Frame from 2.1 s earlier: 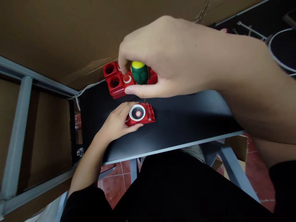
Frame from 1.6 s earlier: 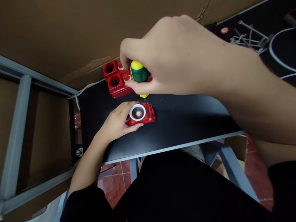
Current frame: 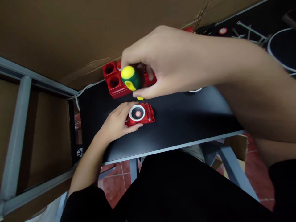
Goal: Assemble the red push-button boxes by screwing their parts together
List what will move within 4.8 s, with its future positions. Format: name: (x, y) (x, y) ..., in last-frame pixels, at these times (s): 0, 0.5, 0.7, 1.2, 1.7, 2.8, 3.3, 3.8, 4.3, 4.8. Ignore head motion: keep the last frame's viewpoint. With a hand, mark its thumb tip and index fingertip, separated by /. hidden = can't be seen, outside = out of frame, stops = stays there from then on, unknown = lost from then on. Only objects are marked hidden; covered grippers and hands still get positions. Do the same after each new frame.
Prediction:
green and yellow screwdriver: (133, 81) (135, 75) (145, 74) (137, 77) (136, 74) (136, 84) (137, 82) (136, 79) (126, 84) (130, 83)
right hand: (139, 89)/(140, 84) (133, 89)/(133, 75) (133, 86)/(135, 76) (147, 83)/(121, 83) (132, 90)/(129, 76) (135, 99)/(149, 84) (142, 94)/(140, 85) (141, 103)/(105, 57) (132, 103)/(144, 85) (146, 99)/(140, 88)

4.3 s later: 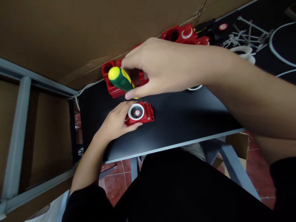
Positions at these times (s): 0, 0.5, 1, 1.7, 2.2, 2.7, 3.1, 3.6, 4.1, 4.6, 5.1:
green and yellow screwdriver: (124, 83) (128, 82) (129, 78) (142, 76) (130, 86) (136, 78) (138, 72) (137, 73) (137, 72) (140, 65) (150, 42)
small silver screw: (145, 102) (145, 102) (145, 102) (145, 102) (145, 102) (145, 102) (145, 102) (145, 102) (145, 102) (146, 101) (147, 95)
right hand: (131, 102)/(142, 83) (145, 98)/(138, 86) (129, 103)/(132, 86) (136, 94)/(133, 89) (136, 102)/(137, 94) (142, 95)/(138, 91) (140, 96)/(138, 88) (137, 96)/(138, 89) (140, 95)/(141, 87) (143, 91)/(142, 82) (140, 81)/(149, 69)

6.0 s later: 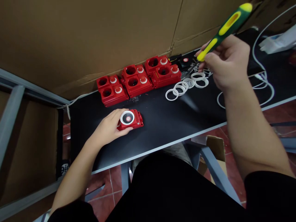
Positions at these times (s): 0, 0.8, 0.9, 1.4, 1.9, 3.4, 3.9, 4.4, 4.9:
green and yellow screwdriver: (221, 35) (213, 54) (215, 55) (217, 57) (212, 60) (147, 90) (147, 97) (132, 103) (134, 92)
red push-button box with white ring: (130, 120) (130, 120) (130, 120) (130, 120) (130, 120) (131, 121) (131, 121) (127, 114) (128, 114)
left hand: (131, 127)/(129, 113) (131, 127)/(129, 113) (131, 128)/(129, 113) (131, 128)/(129, 114) (132, 128)/(129, 113) (133, 129)/(130, 112) (133, 129)/(130, 113) (130, 121)/(126, 108) (130, 124)/(121, 102)
right hand: (191, 60)/(198, 50) (199, 72)/(201, 63) (199, 73)/(201, 64) (203, 75)/(205, 65) (200, 77)/(203, 69) (137, 102)/(142, 100) (135, 116)/(137, 111) (127, 118)/(130, 112) (125, 116)/(127, 101)

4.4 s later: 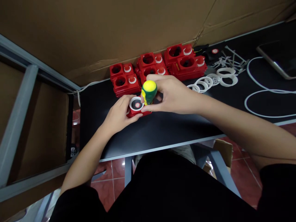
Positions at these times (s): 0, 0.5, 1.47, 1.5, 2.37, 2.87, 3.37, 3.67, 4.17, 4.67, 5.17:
green and yellow screwdriver: (148, 94) (153, 82) (146, 88) (146, 87) (154, 89) (151, 88) (146, 87) (146, 87) (153, 88) (146, 87) (146, 87)
left hand: (141, 114)/(137, 100) (140, 117)/(133, 93) (142, 118)/(135, 95) (142, 118)/(135, 95) (141, 117)/(137, 97) (142, 118)/(138, 97) (141, 118)/(137, 97) (142, 117)/(137, 96) (140, 118)/(138, 97) (141, 118)/(137, 97) (141, 118)/(136, 95)
right hand: (141, 110)/(145, 105) (141, 107)/(142, 92) (144, 109)/(138, 96) (144, 108)/(138, 96) (139, 115)/(137, 104) (139, 113)/(142, 102) (143, 111)/(139, 99) (144, 108)/(134, 101) (139, 112)/(143, 101) (142, 112)/(140, 98) (146, 107)/(138, 102)

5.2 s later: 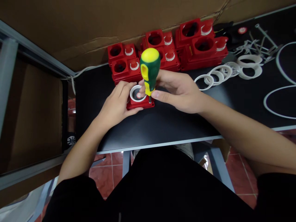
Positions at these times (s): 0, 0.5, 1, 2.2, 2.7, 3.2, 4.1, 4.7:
green and yellow screwdriver: (150, 73) (158, 75) (160, 74) (160, 72) (160, 73) (157, 73) (160, 69) (170, 72)
left hand: (141, 110)/(137, 84) (144, 107)/(139, 87) (144, 107)/(139, 87) (142, 107)/(141, 95) (144, 109)/(138, 95) (144, 109)/(141, 95) (141, 105)/(140, 99) (143, 107)/(140, 98)
right hand: (148, 99)/(138, 93) (144, 109)/(146, 88) (148, 107)/(147, 86) (147, 110)/(150, 88) (147, 108)/(149, 87) (152, 102)/(148, 96) (147, 106)/(150, 90) (145, 104)/(148, 93)

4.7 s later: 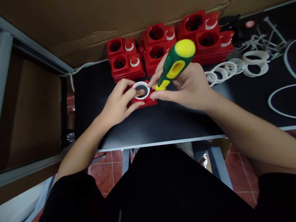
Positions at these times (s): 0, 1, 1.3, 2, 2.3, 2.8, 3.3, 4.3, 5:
green and yellow screwdriver: (172, 68) (163, 68) (157, 68) (152, 75) (147, 86) (152, 82) (169, 72) (157, 54) (156, 63)
right hand: (146, 101)/(148, 91) (147, 103)/(149, 92) (146, 102)/(145, 85) (152, 97)/(136, 90) (148, 106)/(141, 95) (149, 104)/(143, 93) (148, 100)/(141, 94) (150, 90)/(144, 77) (152, 92)/(141, 84)

